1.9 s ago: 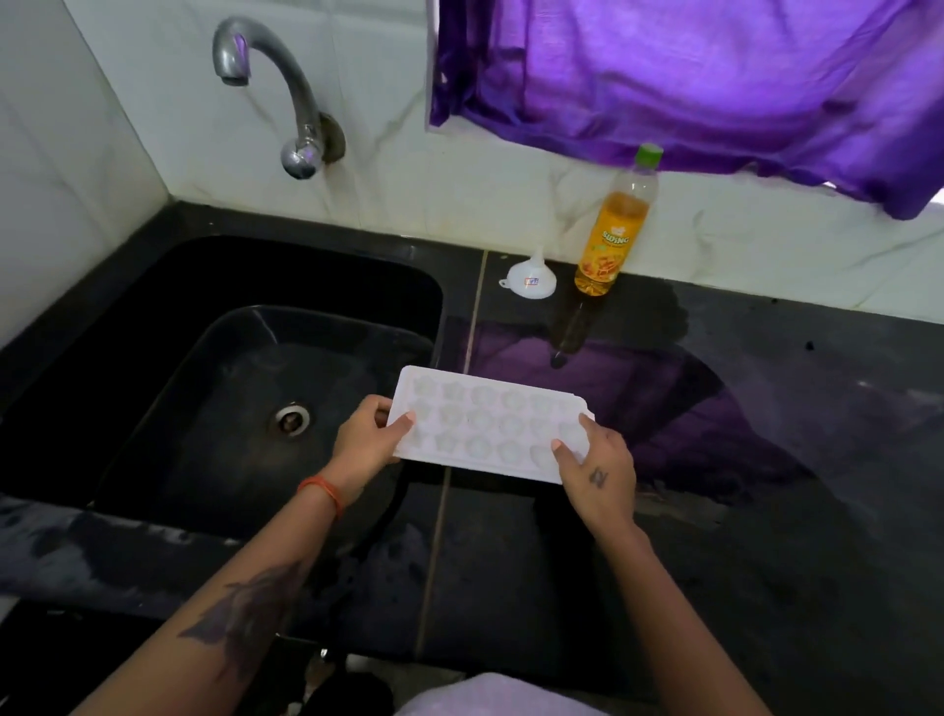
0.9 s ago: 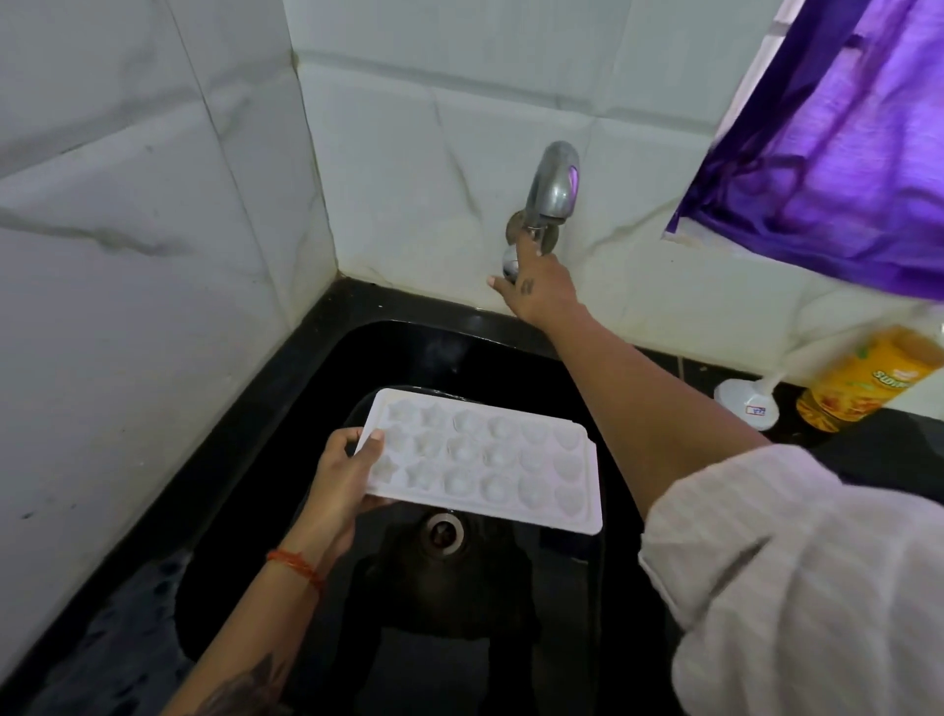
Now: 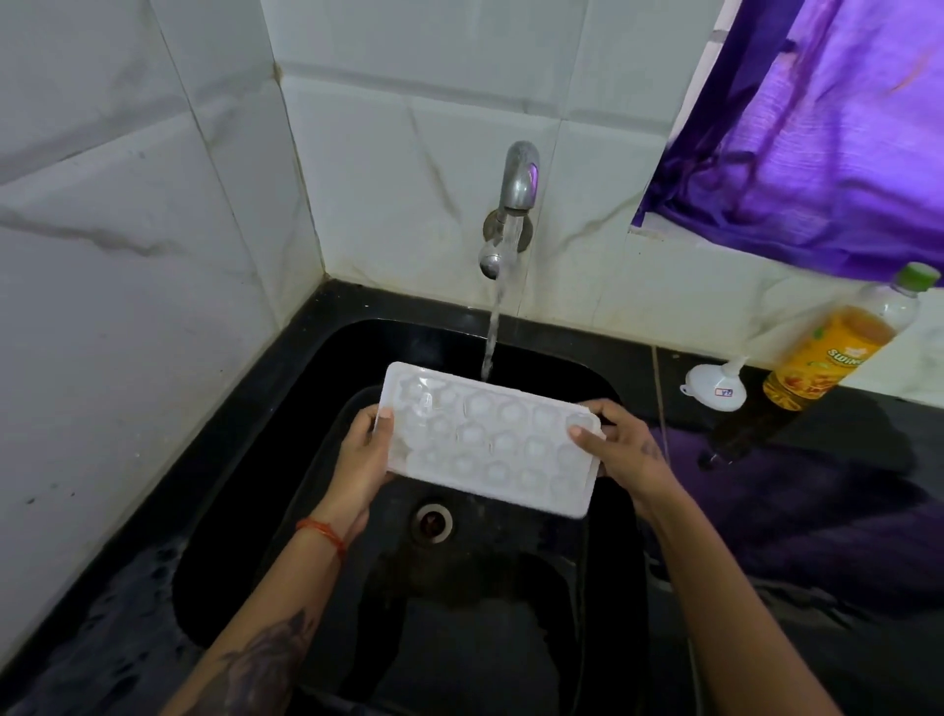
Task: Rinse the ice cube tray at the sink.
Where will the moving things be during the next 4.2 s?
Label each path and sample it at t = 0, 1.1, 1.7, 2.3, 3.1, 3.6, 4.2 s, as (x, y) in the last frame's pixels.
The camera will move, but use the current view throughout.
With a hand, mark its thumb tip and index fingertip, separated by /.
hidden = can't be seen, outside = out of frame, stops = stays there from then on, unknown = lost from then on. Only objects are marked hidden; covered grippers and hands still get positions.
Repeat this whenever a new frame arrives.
white ice cube tray: (488, 440) (448, 398) (524, 379) (433, 400) (564, 420) (513, 390) (510, 402)
left hand: (385, 403)/(402, 408) (358, 431)/(369, 414) (444, 408)/(449, 397) (304, 357)/(353, 381) (476, 407)/(478, 368) (424, 401)/(429, 384) (430, 368)/(433, 354)
right hand: (568, 429)/(568, 417) (517, 381)/(529, 344) (598, 368)/(605, 336) (522, 421)/(539, 400) (652, 440)/(672, 416) (596, 388)/(615, 359) (590, 434)/(599, 414)

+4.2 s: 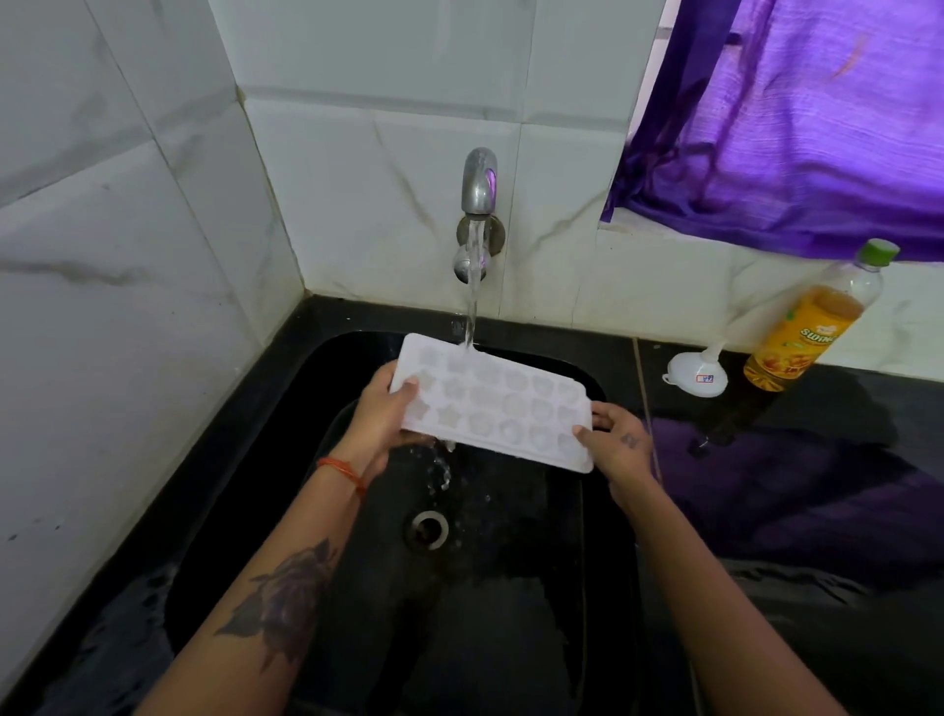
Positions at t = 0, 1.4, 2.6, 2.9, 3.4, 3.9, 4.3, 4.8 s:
white ice cube tray: (494, 403) (490, 407) (471, 423) (482, 439) (479, 422) (499, 415) (494, 467) (496, 489)
left hand: (412, 375)/(413, 361) (402, 404)/(405, 393) (378, 426)/(384, 418) (399, 478)/(411, 482) (403, 478)/(406, 458) (412, 474)/(396, 439) (414, 497)/(390, 451) (418, 526)/(381, 467)
right hand: (575, 429)/(583, 408) (530, 347)/(549, 331) (541, 429)/(546, 417) (550, 410)/(551, 389) (549, 413)/(553, 396) (579, 409)/(578, 397) (607, 468)/(598, 470) (591, 493)/(595, 503)

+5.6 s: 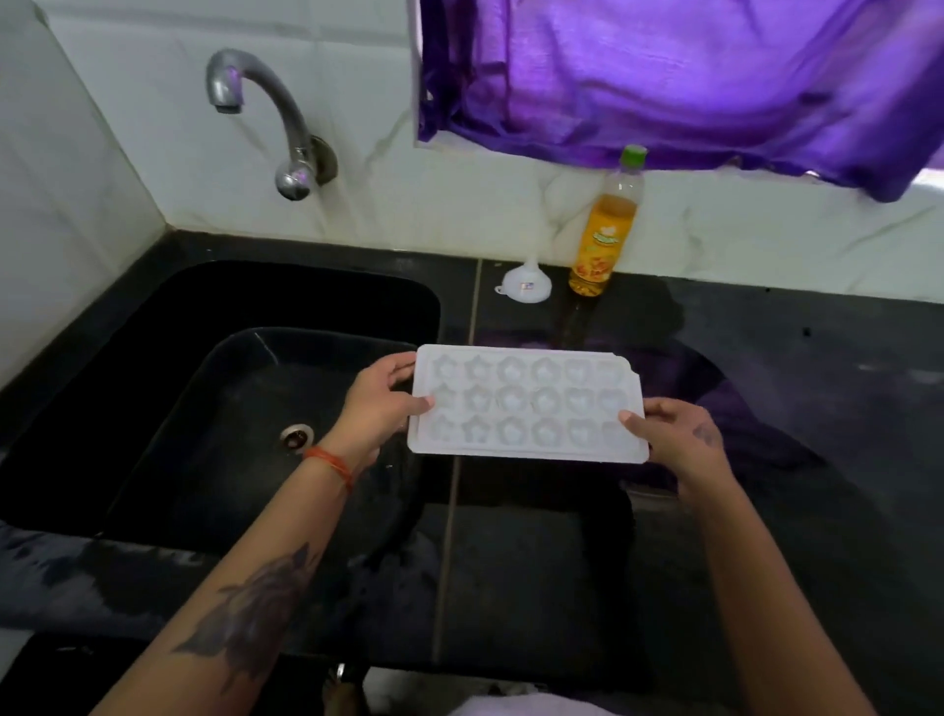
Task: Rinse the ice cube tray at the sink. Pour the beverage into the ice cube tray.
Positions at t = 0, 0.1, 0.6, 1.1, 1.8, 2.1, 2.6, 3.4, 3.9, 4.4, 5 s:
white ice cube tray: (528, 403) (561, 421) (574, 451) stops
plastic bottle of orange drink: (606, 230) (606, 230) (606, 230) (606, 230) (617, 252) (660, 313) (669, 333) stops
green bottle cap: (633, 155) (633, 155) (633, 155) (633, 155) (650, 180) (704, 234) (712, 257) (723, 252) (723, 248) (721, 256) (713, 250)
left hand: (429, 402)/(415, 355) (462, 422)/(448, 373) (487, 404)/(477, 385) (579, 381)/(576, 338) (577, 389)/(574, 344) (608, 352)/(602, 316) (676, 343)/(655, 269) (723, 317)/(686, 270) stops
right hand: (618, 412)/(624, 411) (648, 430)/(651, 430) (658, 457)/(667, 459) (609, 273)/(644, 253) (591, 253)/(633, 240) (629, 317)/(676, 293) (726, 307)/(727, 271) (697, 257)/(683, 235) (691, 254)/(685, 229) (689, 244)/(695, 238) (684, 254)/(690, 251)

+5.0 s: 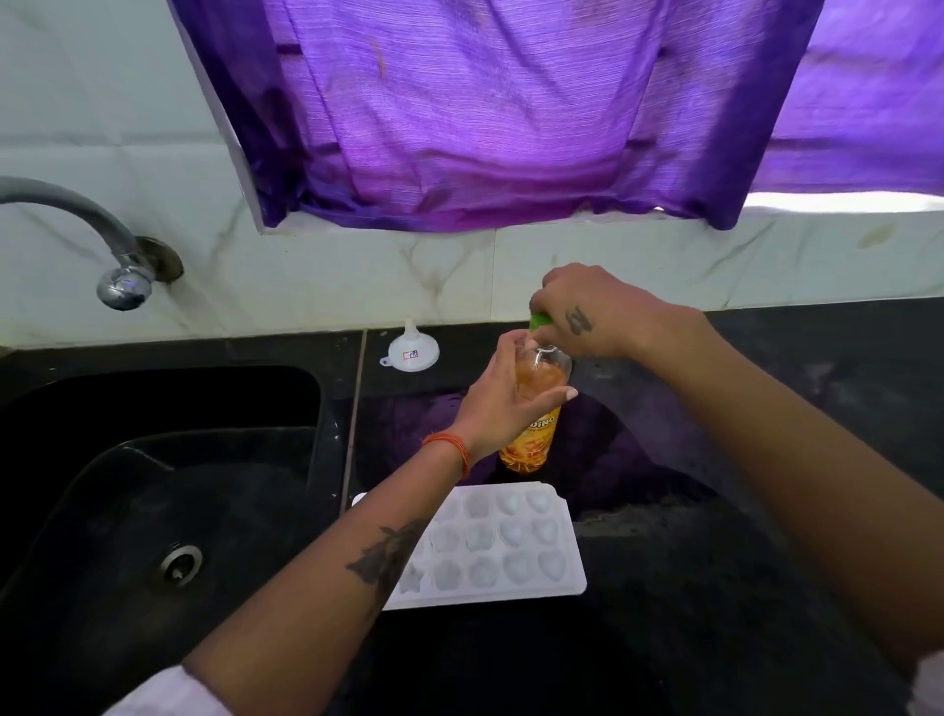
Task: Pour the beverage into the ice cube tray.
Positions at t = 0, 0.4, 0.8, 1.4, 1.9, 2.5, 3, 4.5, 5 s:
plastic bottle of orange drink: (534, 400) (534, 400) (534, 401) (535, 399) (533, 398) (534, 392) (536, 398) (474, 398) (483, 430)
green bottle cap: (543, 320) (546, 319) (545, 321) (601, 426) (596, 445) (590, 468) (590, 468) hidden hidden
small white funnel: (411, 350) (411, 350) (411, 350) (411, 350) (411, 350) (420, 349) (403, 321) (365, 479) (369, 484)
left hand: (576, 387)/(538, 334) (577, 388)/(539, 334) (575, 389)/(536, 332) (569, 397)/(516, 322) (473, 414)/(464, 393) (407, 344)/(416, 327) (399, 347)/(380, 290) (388, 499)/(352, 457) (391, 525)/(349, 454)
right hand: (522, 324)/(533, 317) (521, 319)/(535, 314) (530, 331)/(522, 319) (593, 448)/(588, 418) (537, 451)/(574, 390) (493, 409)/(551, 364) (493, 417)/(546, 376) (471, 437)/(484, 374) (484, 459)/(480, 397)

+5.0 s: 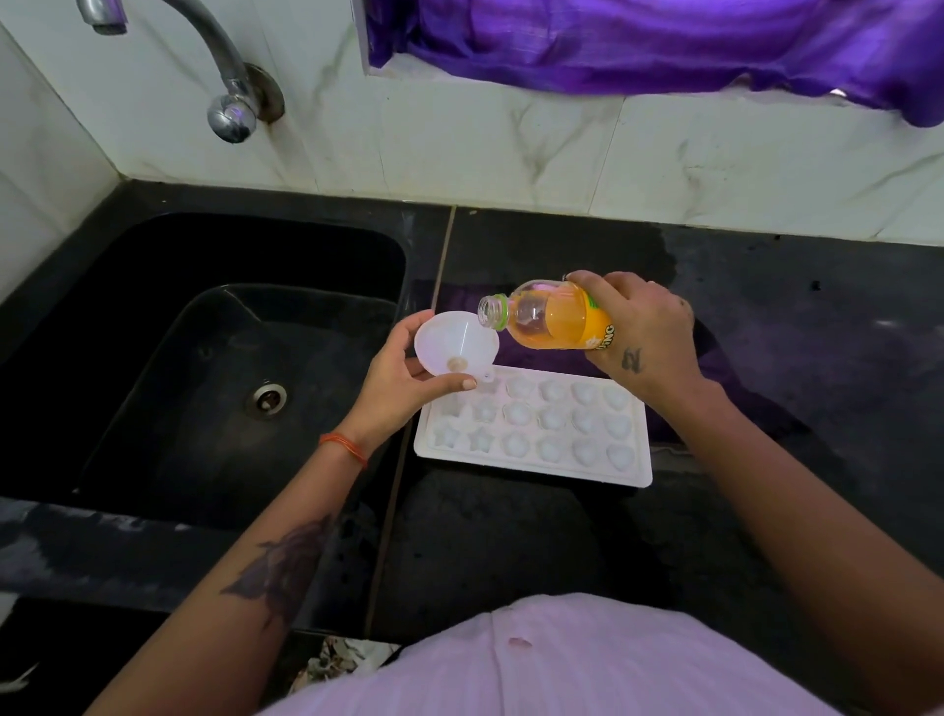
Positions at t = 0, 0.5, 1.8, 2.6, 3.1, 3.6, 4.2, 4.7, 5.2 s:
plastic bottle of orange drink: (575, 316) (582, 320) (572, 320) (618, 343) (624, 341) (616, 340) (642, 352) (662, 359) (660, 358)
small white funnel: (456, 345) (461, 340) (458, 343) (494, 350) (495, 351) (497, 351) (522, 345) (533, 350) (530, 351)
left hand: (475, 384)/(438, 315) (463, 378)/(442, 310) (441, 362)/(445, 315) (473, 370)/(482, 322) (473, 368)/(479, 328) (475, 372)/(482, 319) (497, 363)/(506, 310) (509, 365)/(516, 319) (505, 367)/(513, 323)
right hand: (572, 344)/(581, 279) (582, 345)/(582, 281) (575, 349)/(572, 283) (618, 365)/(619, 301) (624, 360)/(616, 294) (615, 365)/(615, 297) (635, 379)/(649, 315) (651, 379)/(660, 316) (653, 376)/(655, 309)

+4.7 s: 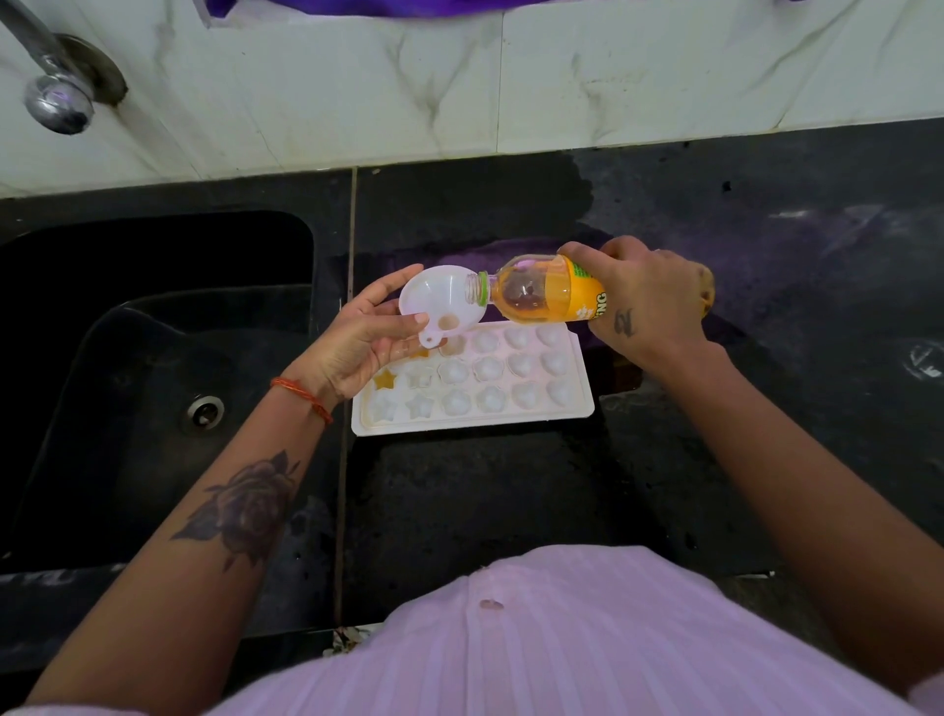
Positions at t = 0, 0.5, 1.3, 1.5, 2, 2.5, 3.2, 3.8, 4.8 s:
plastic bottle of orange drink: (584, 288) (582, 287) (598, 284) (612, 288) (622, 290) (614, 287) (649, 289) (666, 290) (694, 295)
small white funnel: (443, 303) (442, 305) (468, 298) (477, 301) (483, 304) (481, 299) (510, 296) (520, 300) (550, 297)
left hand: (428, 324)/(429, 275) (427, 328)/(428, 280) (453, 319)/(452, 273) (463, 324)/(463, 276) (468, 325)/(469, 280) (466, 319)/(466, 276) (496, 316)/(496, 270) (504, 317)/(508, 272) (535, 315)/(537, 269)
right hand: (576, 310)/(573, 244) (577, 306)/(566, 237) (597, 313)/(596, 242) (606, 314)/(605, 244) (621, 309)/(609, 241) (608, 313)/(607, 240) (643, 312)/(642, 240) (664, 306)/(651, 237) (691, 317)/(685, 248)

